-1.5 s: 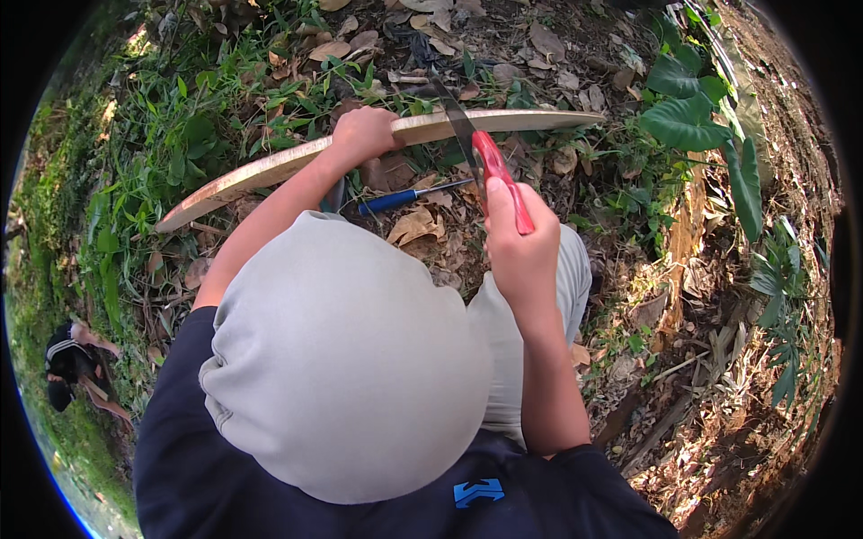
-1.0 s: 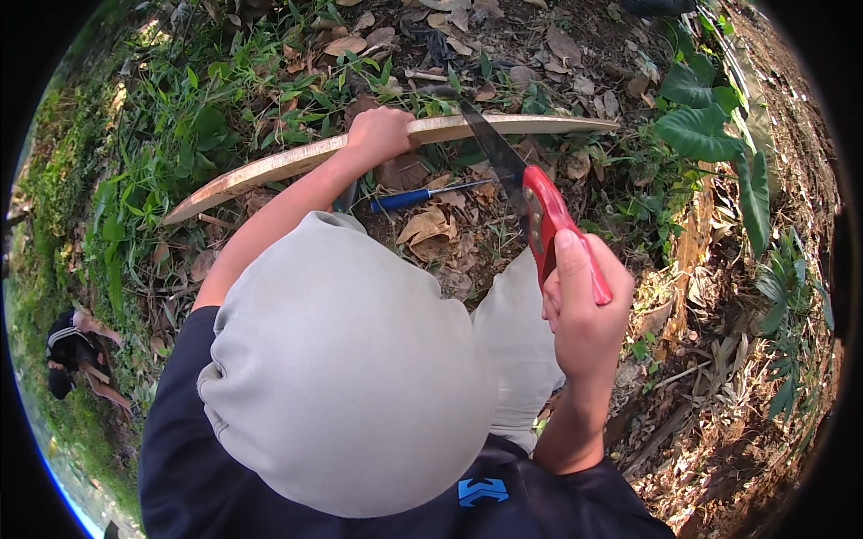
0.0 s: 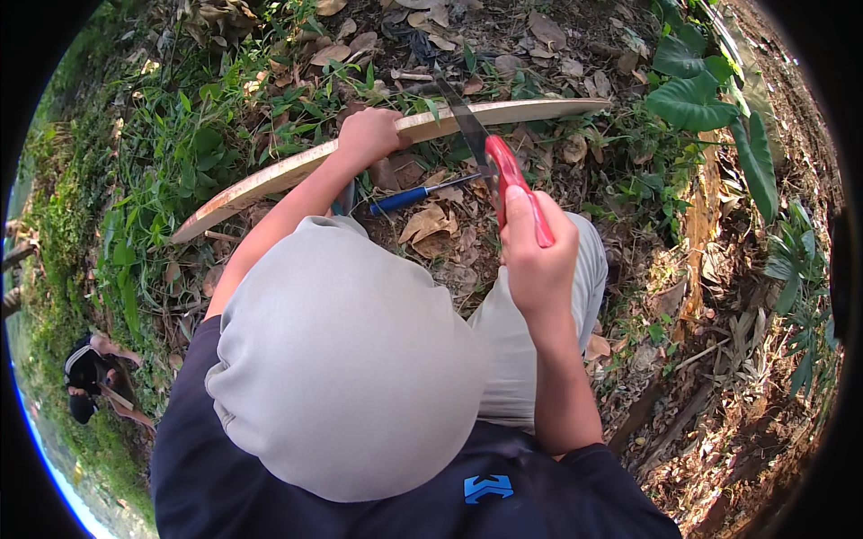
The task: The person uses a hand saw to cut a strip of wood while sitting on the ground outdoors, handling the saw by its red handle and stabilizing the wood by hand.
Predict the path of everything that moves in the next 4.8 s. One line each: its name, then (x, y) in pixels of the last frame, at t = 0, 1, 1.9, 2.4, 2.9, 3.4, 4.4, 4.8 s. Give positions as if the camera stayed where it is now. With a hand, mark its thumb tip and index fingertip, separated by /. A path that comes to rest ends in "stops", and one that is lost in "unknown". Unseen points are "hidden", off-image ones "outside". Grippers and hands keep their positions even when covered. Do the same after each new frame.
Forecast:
hand saw with red handle: (491, 144) (503, 166) (502, 153) (485, 137) (504, 166) (471, 111) (518, 207) (500, 180)
long pale wooden strip: (396, 131) (414, 131) stops
left hand: (412, 142)/(400, 126) (434, 144)/(414, 125) (425, 141)/(412, 125) stops
right hand: (513, 192)/(513, 227) (522, 223)/(518, 248) (527, 198)/(529, 239) (506, 176)/(511, 213) (526, 222)/(519, 249) (491, 145)/(493, 177) (537, 276)/(531, 292) (520, 244)/(519, 263)

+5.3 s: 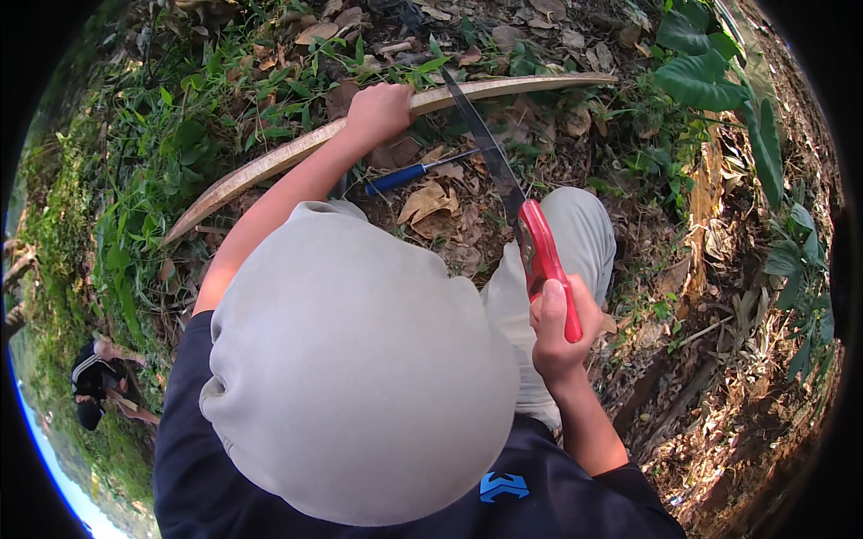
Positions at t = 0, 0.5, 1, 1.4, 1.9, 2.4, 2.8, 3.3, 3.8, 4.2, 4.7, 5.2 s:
hand saw with red handle: (523, 208) (505, 166) (479, 120) (521, 218) (514, 207) (485, 127) (495, 141) (516, 189) (527, 198) (479, 102) (479, 112) (501, 139)
right hand: (544, 279)/(537, 292) (527, 234)/(518, 248) (499, 187)/(499, 204) (533, 288)/(528, 299) (527, 275)/(520, 283) (505, 191)/(501, 210) (512, 208)/(508, 228) (529, 260)/(527, 277) (546, 269)/(538, 285) (499, 155)/(498, 184) (498, 170)/(498, 197) (525, 204)/(522, 229)

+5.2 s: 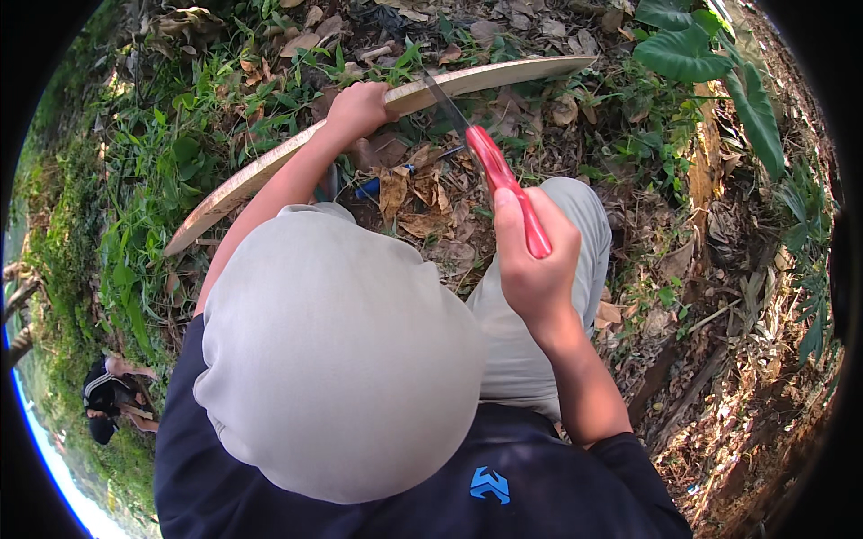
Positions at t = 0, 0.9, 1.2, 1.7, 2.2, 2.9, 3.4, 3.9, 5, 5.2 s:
hand saw with red handle: (473, 133) (477, 134) (466, 118) (457, 110) (475, 132) (458, 113) (468, 111) (467, 119) (454, 119) (499, 154)
right hand: (502, 196)/(502, 221) (509, 192)/(505, 217) (496, 172)/(495, 199) (483, 163)/(487, 192) (509, 188)/(507, 217) (482, 162)/(493, 200) (499, 161)/(501, 195) (503, 178)/(504, 209) (485, 171)/(487, 201) (538, 214)/(534, 245)

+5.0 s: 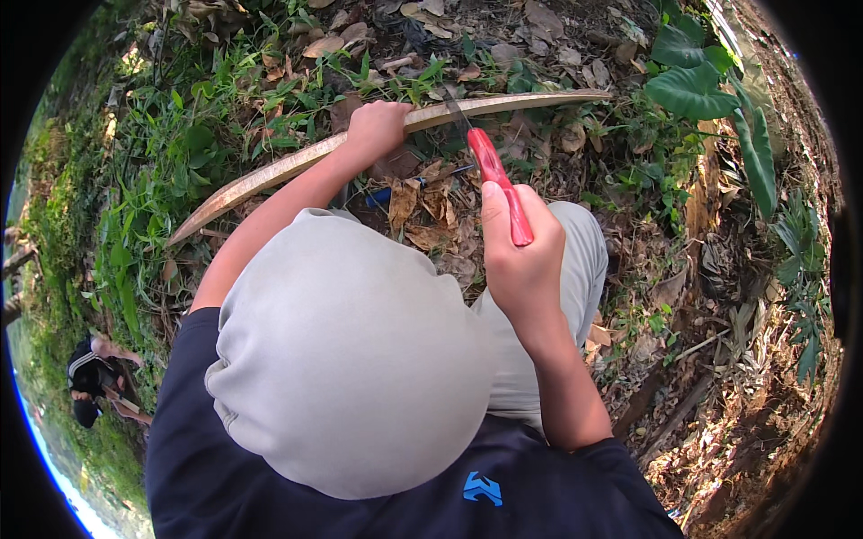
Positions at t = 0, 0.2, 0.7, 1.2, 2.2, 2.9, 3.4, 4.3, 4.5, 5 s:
hand saw with red handle: (475, 136) (515, 173) (516, 163) (511, 159) (501, 145) (516, 165) (507, 156) (503, 145) (498, 137) (489, 135)
right hand: (500, 188)/(498, 217) (547, 231)/(541, 261) (554, 217)/(547, 250) (543, 216)/(537, 249) (534, 197)/(530, 231) (554, 226)/(547, 258) (540, 209)/(533, 241) (532, 201)/(527, 230) (528, 189)/(521, 218) (517, 187)/(519, 224)

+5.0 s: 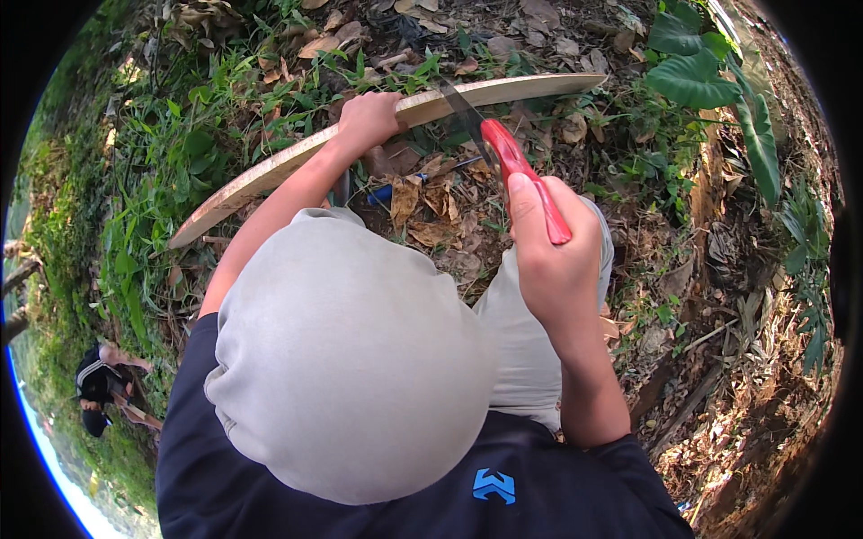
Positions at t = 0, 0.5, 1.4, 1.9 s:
hand saw with red handle: (488, 131) (526, 165) (482, 125) (529, 175)
right hand: (518, 183)/(522, 220) (576, 231)/(565, 258) (509, 168)/(509, 204) (569, 245)/(562, 277)

